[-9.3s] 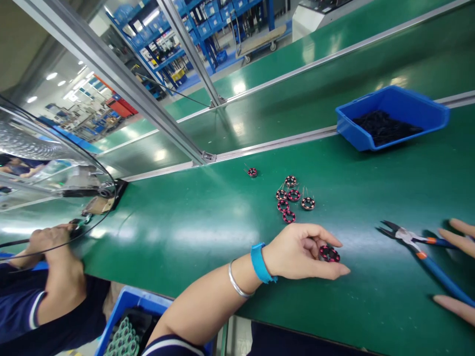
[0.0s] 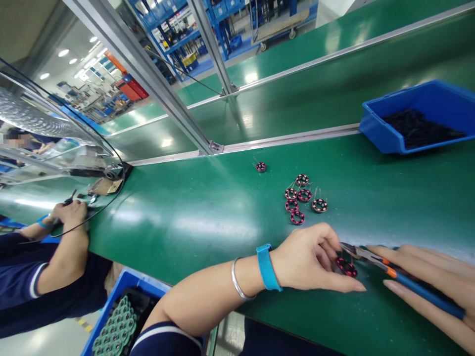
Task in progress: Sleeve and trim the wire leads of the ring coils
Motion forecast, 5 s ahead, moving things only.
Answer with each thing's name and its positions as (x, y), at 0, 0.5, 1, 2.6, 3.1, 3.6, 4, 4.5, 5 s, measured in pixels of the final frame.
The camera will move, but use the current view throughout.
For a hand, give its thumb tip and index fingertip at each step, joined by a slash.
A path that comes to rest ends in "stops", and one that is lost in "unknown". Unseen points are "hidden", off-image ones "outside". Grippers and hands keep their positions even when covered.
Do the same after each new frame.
red and black ring coil: (345, 265) (346, 266) (331, 250) hidden hidden hidden hidden hidden hidden
bunch of red and black ring coils: (301, 199) (301, 199) (301, 199) (293, 192) (286, 191) (277, 189) (286, 184) (285, 137) (301, 105)
left hand: (395, 326)/(334, 251) (397, 327)/(335, 252) (340, 262)/(335, 235) (309, 204)/(306, 180) unknown

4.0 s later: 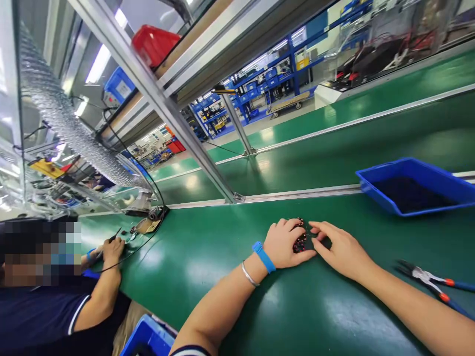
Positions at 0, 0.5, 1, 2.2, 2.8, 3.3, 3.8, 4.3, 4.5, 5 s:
blue bin of black sleeves: (414, 188) (414, 188) (414, 188) (414, 188) (414, 188) (426, 188) (436, 194) stops
bunch of red and black ring coils: (300, 238) (297, 198) (308, 172) (257, 209) stops
black and copper ring coil: hidden hidden hidden hidden hidden (463, 333) (461, 330) (433, 331) (405, 312) (357, 298)
left hand: (317, 254)/(308, 234) (297, 203)/(295, 199) (301, 173)/(294, 169) (429, 268)/(414, 254) (411, 297)/(404, 258) outside/(407, 290) outside/(474, 325) outside/(424, 315) (421, 335)/(409, 313) (384, 329)/(365, 295)
right hand: (315, 238)/(305, 227) (299, 234)/(300, 227) (294, 232)/(297, 223) outside outside (460, 188)/outside (403, 187)/(410, 176) (411, 180)/(412, 183) (416, 178)/(417, 186) (362, 288)/(374, 284)

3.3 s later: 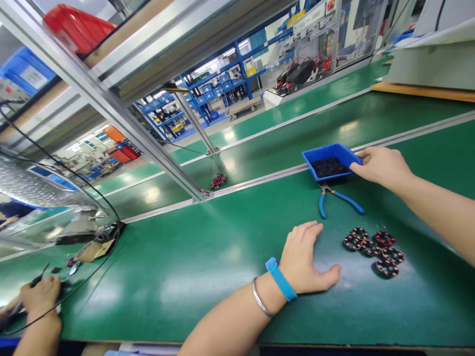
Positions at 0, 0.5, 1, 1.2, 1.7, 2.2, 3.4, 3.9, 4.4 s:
black and copper ring coil: (352, 242) (353, 242) (342, 249) (328, 243) (300, 244) (304, 247) (306, 249) (308, 252) (280, 233)
left hand: (341, 273)/(327, 229) (357, 260)/(358, 237) (349, 264)/(338, 242) (336, 254)/(330, 243) (316, 257)/(306, 241) (318, 260)/(311, 244) (315, 264)/(305, 240) (317, 265)/(309, 241) (287, 240)/(286, 223)
right hand: (348, 161)/(354, 156) (323, 165)/(326, 157) (324, 158)/(326, 161) (325, 156)/(327, 161) (299, 232)/(308, 230) (300, 232)/(307, 230) (314, 243)/(310, 248) (312, 242)/(308, 248) (327, 197)/(319, 190)

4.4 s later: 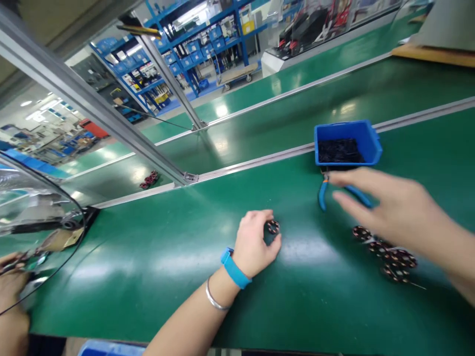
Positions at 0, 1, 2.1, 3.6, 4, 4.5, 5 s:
black and copper ring coil: (272, 227) (251, 206) stops
black and copper ring coil: (363, 233) (345, 241) (297, 242) (298, 244) (298, 243) (298, 245) (260, 207)
left hand: (279, 235)/(279, 217) (357, 256)/(361, 214) (317, 254)/(301, 239) (315, 257)/(302, 239) (308, 255)/(302, 234) (307, 257)/(302, 233) (315, 246)/(311, 212)
right hand: (331, 190)/(322, 180) (329, 151)/(334, 151) (297, 224)/(299, 225) (296, 236)/(300, 239) (304, 233)/(305, 242) (303, 241)/(289, 243) (324, 154)/(325, 146)

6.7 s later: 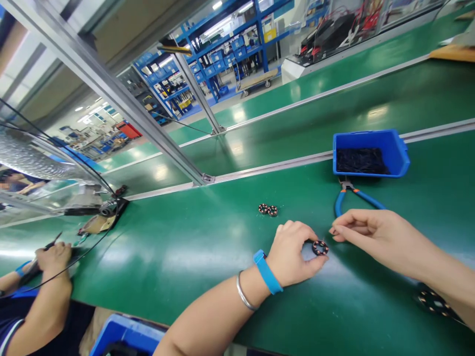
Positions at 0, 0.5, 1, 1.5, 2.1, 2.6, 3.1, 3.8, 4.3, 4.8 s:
black and copper ring coil: (320, 247) (319, 241) (320, 242) (321, 242) (321, 242) (321, 241) (322, 240) (325, 245) (323, 243) (284, 212)
left hand: (326, 261)/(318, 244) (326, 255)/(326, 239) (327, 255)/(328, 240) (328, 258)/(328, 242) (330, 257)/(327, 240) (329, 256)/(327, 238) (328, 257)/(325, 240) (331, 259)/(329, 241) (330, 257)/(331, 241) (338, 261)/(340, 228)
right hand: (325, 233)/(333, 237) (327, 226)/(328, 233) (326, 227)/(328, 234) (324, 229)/(326, 237) (323, 230)/(326, 238) (324, 227)/(328, 234) (323, 235)/(325, 237) (333, 238)/(333, 248) (331, 243)/(320, 246) (348, 157)/(353, 157)

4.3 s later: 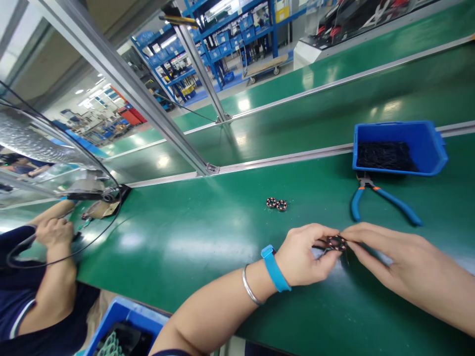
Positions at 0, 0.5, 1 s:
black and copper ring coil: (336, 242) (294, 207) (294, 207)
left hand: (343, 257)/(344, 241) (352, 261)/(357, 228) (465, 319)/outside
right hand: (348, 243)/(334, 246) (369, 152)/(374, 151) (357, 149)/(364, 145)

